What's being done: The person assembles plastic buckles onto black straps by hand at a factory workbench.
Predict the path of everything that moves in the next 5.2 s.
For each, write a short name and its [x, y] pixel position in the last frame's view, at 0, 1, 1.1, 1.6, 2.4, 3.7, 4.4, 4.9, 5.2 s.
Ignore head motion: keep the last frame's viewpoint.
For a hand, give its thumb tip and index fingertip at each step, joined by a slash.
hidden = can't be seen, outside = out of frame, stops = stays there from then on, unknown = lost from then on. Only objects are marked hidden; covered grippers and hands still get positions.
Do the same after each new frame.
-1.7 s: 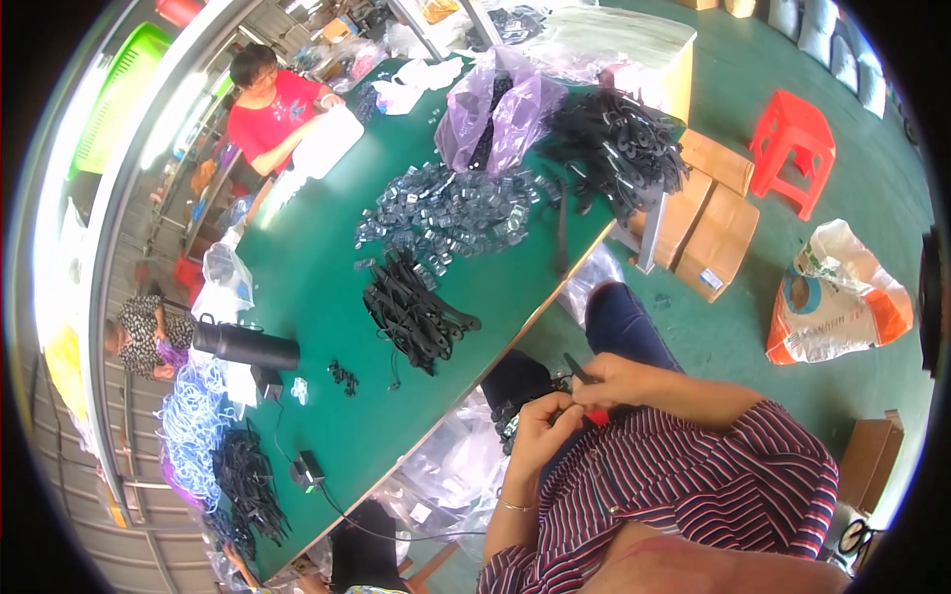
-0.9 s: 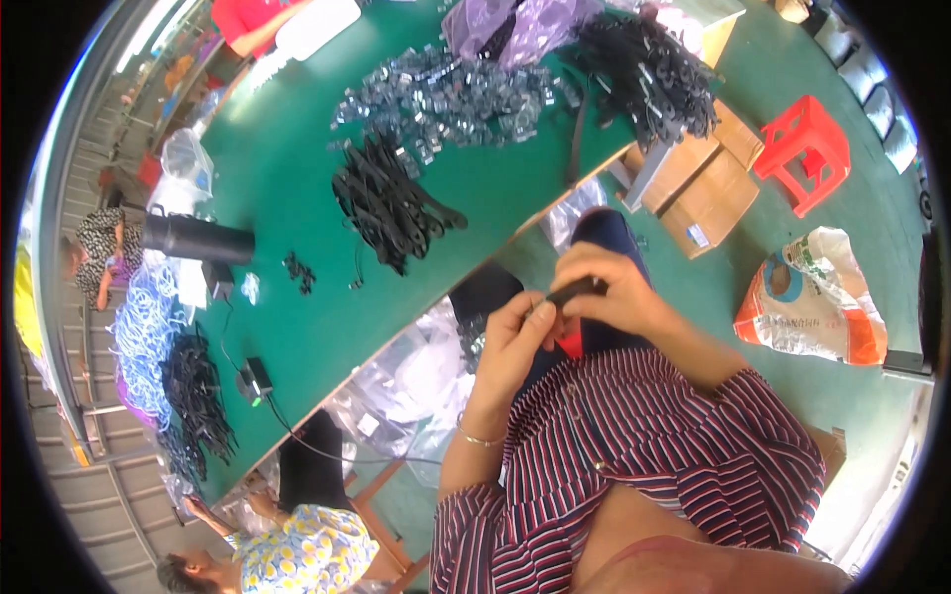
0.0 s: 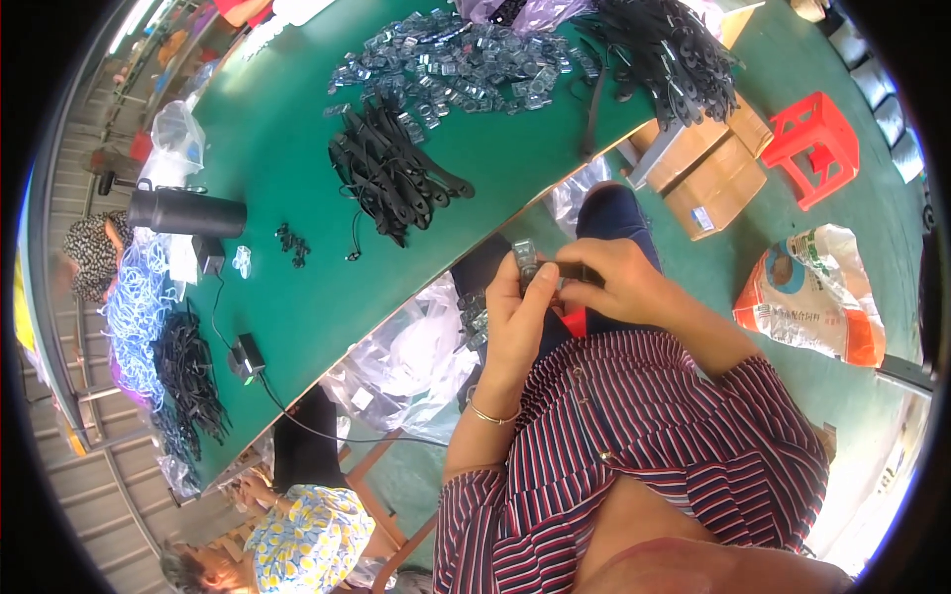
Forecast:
black strap: [576, 273] [570, 284] [570, 284] [555, 282] [558, 294] [553, 295] [552, 295] [560, 321] [531, 306]
clear gray plastic buckle: [526, 258] [547, 290] [547, 290] [546, 284] [542, 300] [542, 302] [530, 313] [521, 321] [516, 326]
left hand: [551, 269]/[553, 266] [536, 297]/[553, 318] [535, 298]/[554, 318] [555, 291]/[557, 286] [530, 293]/[538, 298] [534, 301]/[553, 290] [555, 301]/[555, 298] [532, 320]/[557, 329] [505, 305]/[532, 308]
right hand: [565, 285]/[564, 264] [574, 294]/[558, 274] [573, 295]/[558, 274] [565, 277]/[572, 269] [563, 304]/[555, 286] [564, 294]/[549, 273] [567, 287]/[572, 289] [576, 299]/[587, 320] [546, 286]/[543, 271]

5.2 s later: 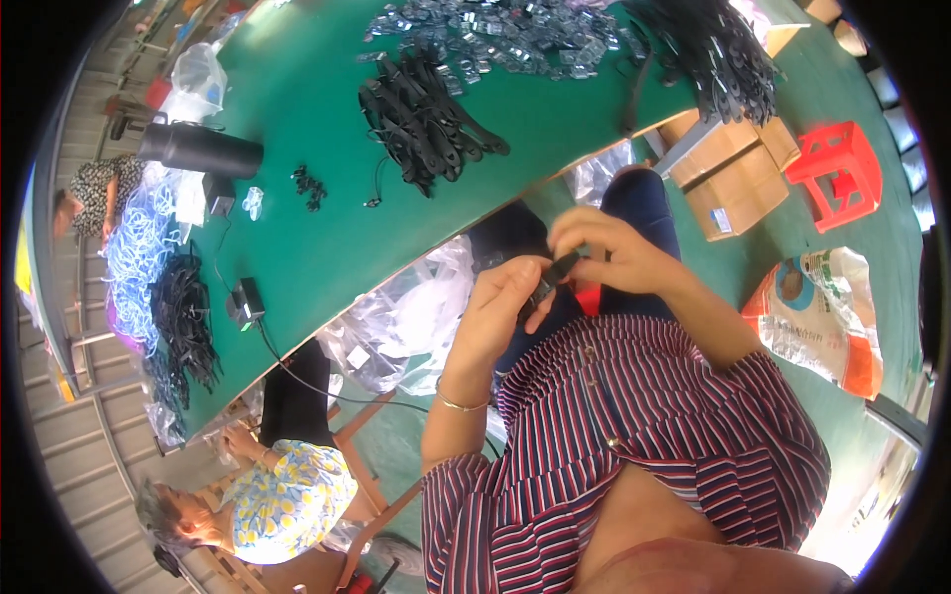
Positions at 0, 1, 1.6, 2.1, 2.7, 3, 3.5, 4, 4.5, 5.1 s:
black strap: hidden hidden [309, 59] [653, 111] [684, 153] [660, 162] [646, 160] [618, 198] [598, 237] [588, 246]
clear gray plastic buckle: hidden hidden hidden hidden hidden [569, 94] [566, 161] [575, 222] [581, 238] [568, 254]
left hand: [534, 265]/[558, 274] [375, 123]/[367, 129] [291, 36]/[299, 39] [630, 115]/[629, 110] [569, 86]/[560, 71] [560, 108]/[548, 90] [546, 152]/[560, 156] [547, 209]/[579, 218] [566, 235]/[567, 235] [551, 241]/[560, 242]
right hand: [576, 253]/[575, 237] [607, 233]/[600, 222] [645, 43]/[656, 46] [675, 74]/[650, 70] [677, 142]/[658, 154] [654, 156]/[638, 158] [626, 168]/[615, 170] [594, 214]/[587, 218] [605, 235]/[605, 233] [582, 258]/[576, 239]

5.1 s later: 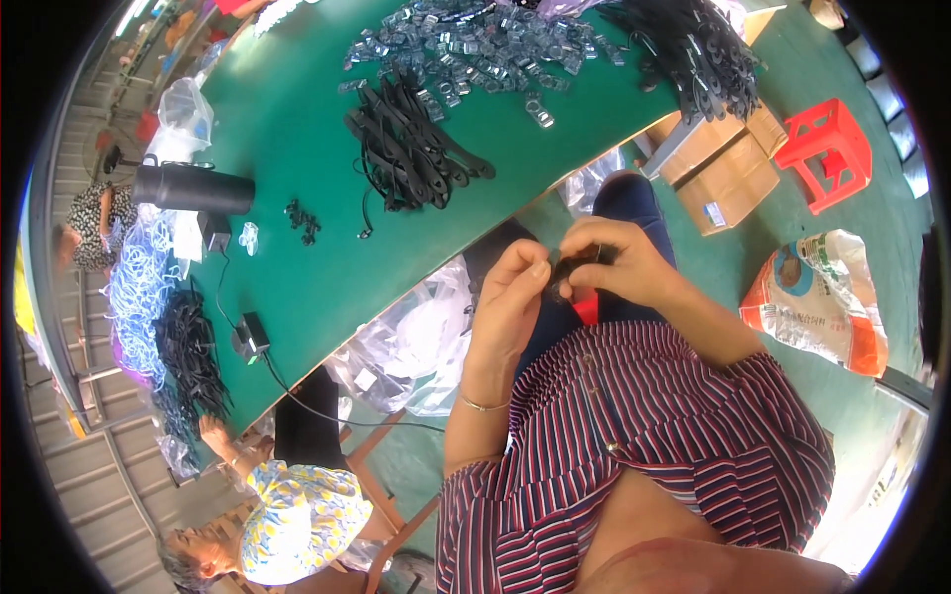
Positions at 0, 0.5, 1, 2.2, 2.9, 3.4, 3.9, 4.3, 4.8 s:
black strap: [576, 263] [586, 279] [580, 275] [592, 294] [590, 263] [586, 267] [572, 254] [562, 268] [560, 268]
clear gray plastic buckle: [557, 273] hidden hidden [565, 305] [567, 277] hidden hidden hidden hidden
clear gray plastic buckle: hidden hidden hidden hidden hidden [506, 252] [539, 259] [539, 264] [544, 268]
left hand: [540, 262]/[549, 262] [555, 273]/[567, 270] [553, 283]/[572, 274] [557, 308]/[565, 311] [548, 281]/[563, 285] [504, 261]/[525, 256] [537, 266]/[550, 278] [511, 259]/[543, 292] [518, 264]/[549, 294]
right hand: [572, 275]/[565, 257] [568, 290]/[560, 264] [571, 290]/[558, 268] [598, 285]/[608, 304] [576, 290]/[569, 263] [573, 254]/[566, 236] [585, 263]/[584, 255] [575, 272]/[572, 258] [575, 269]/[574, 256]

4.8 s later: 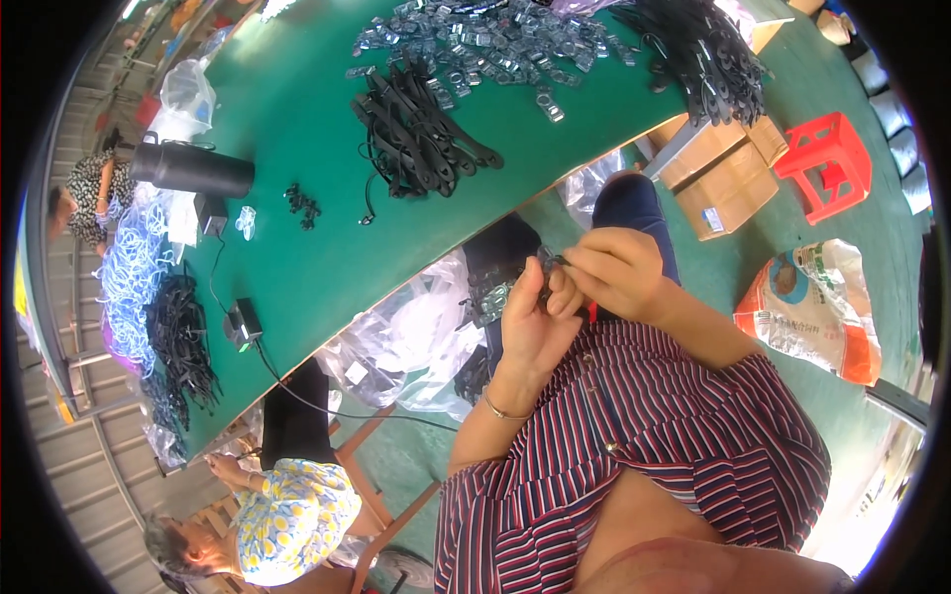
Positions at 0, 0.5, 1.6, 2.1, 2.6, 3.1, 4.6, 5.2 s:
black strap: [563, 263] [560, 264] [567, 278] [565, 273] [583, 308] [554, 285] hidden hidden
black strap: hidden hidden hidden hidden hidden hidden [343, 130] [370, 139]
clear gray plastic buckle: [547, 263] [551, 267] hidden [559, 273] [548, 289] [537, 306] hidden hidden
left hand: [521, 258]/[551, 289] [556, 275]/[558, 273] [548, 288]/[543, 294] [556, 285]/[551, 272] [568, 307]/[574, 311] [527, 277]/[553, 277] [338, 99]/[337, 103] [330, 86]/[349, 78]
right hand: [577, 265]/[577, 252] [572, 264]/[575, 261] [568, 292]/[561, 272] [573, 273]/[577, 262] [584, 295]/[597, 311] [564, 284]/[569, 267] [654, 156]/[652, 148] [671, 35]/[671, 33]

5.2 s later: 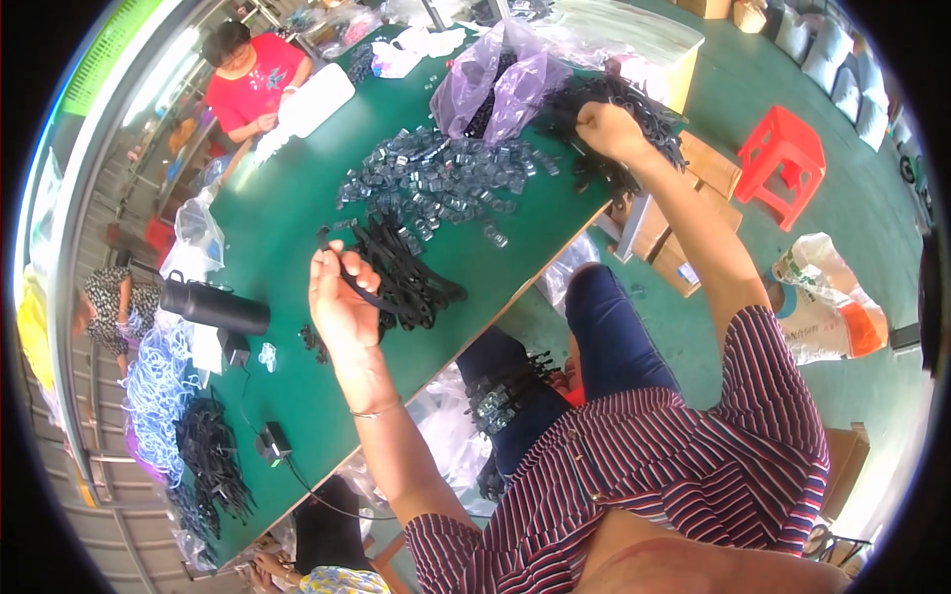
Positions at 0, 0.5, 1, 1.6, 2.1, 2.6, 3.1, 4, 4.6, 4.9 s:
black strap: [361, 290] [556, 244] [586, 262] [578, 314] [569, 341] [576, 333] [565, 352] [546, 345] [583, 345] [569, 355]
clear gray plastic buckle: hidden hidden [499, 238] [523, 321] [522, 346] [537, 352] [523, 369] hidden hidden [534, 386]
left hand: [325, 251]/[338, 243] [546, 252]/[556, 248] [488, 242]/[495, 224] [507, 316]/[524, 312] [499, 341]/[528, 343] [525, 353]/[526, 349] [510, 364]/[519, 365] [545, 372]/[537, 371] [540, 377]/[547, 383] [521, 387]/[538, 388]
right hand: [586, 129]/[586, 125] [560, 201]/[540, 215] [588, 239]/[574, 242] [550, 315]/[535, 299] [541, 349]/[538, 335] [559, 339]/[554, 351] [540, 368]/[535, 353] [539, 357]/[552, 364] [547, 366]/[563, 376] [553, 366]/[569, 380]

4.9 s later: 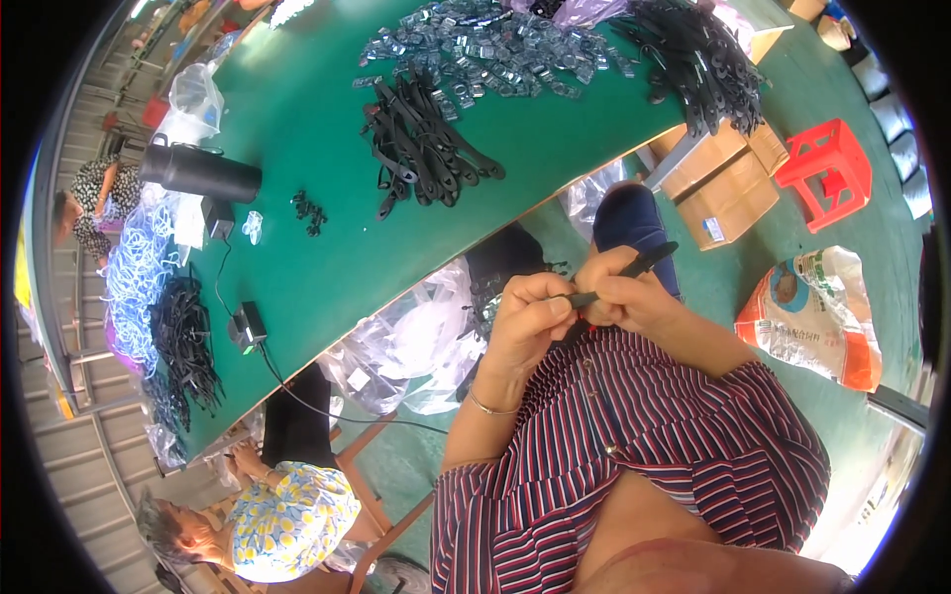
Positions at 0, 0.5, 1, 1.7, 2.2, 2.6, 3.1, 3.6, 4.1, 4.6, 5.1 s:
black strap: [621, 276] [601, 249] [571, 260] [580, 274] [571, 273] [573, 272] [577, 276] [573, 291] [562, 296] [559, 281] [537, 294]
clear gray plastic buckle: hidden [497, 255] [551, 248] [564, 271] [564, 271] [563, 275] [558, 288] [553, 301] [548, 315] [533, 302] hidden
left hand: [560, 300]/[574, 305] [497, 255]/[513, 251] [540, 255]/[555, 256] [537, 263]/[560, 282] [551, 271]/[553, 273] [552, 276]/[559, 270] [558, 285]/[553, 286] [576, 302]/[570, 304] [539, 286]/[566, 294] [525, 312]/[531, 296] [478, 316]/[471, 298]
right hand: [601, 284]/[613, 304] [572, 265]/[577, 274] [585, 259]/[580, 258] [577, 261]/[575, 270] [580, 274]/[585, 268] [575, 284]/[574, 269] [571, 295]/[567, 271] [577, 288]/[586, 297] [578, 284]/[580, 287] [557, 303]/[546, 273] [553, 309]/[541, 294]

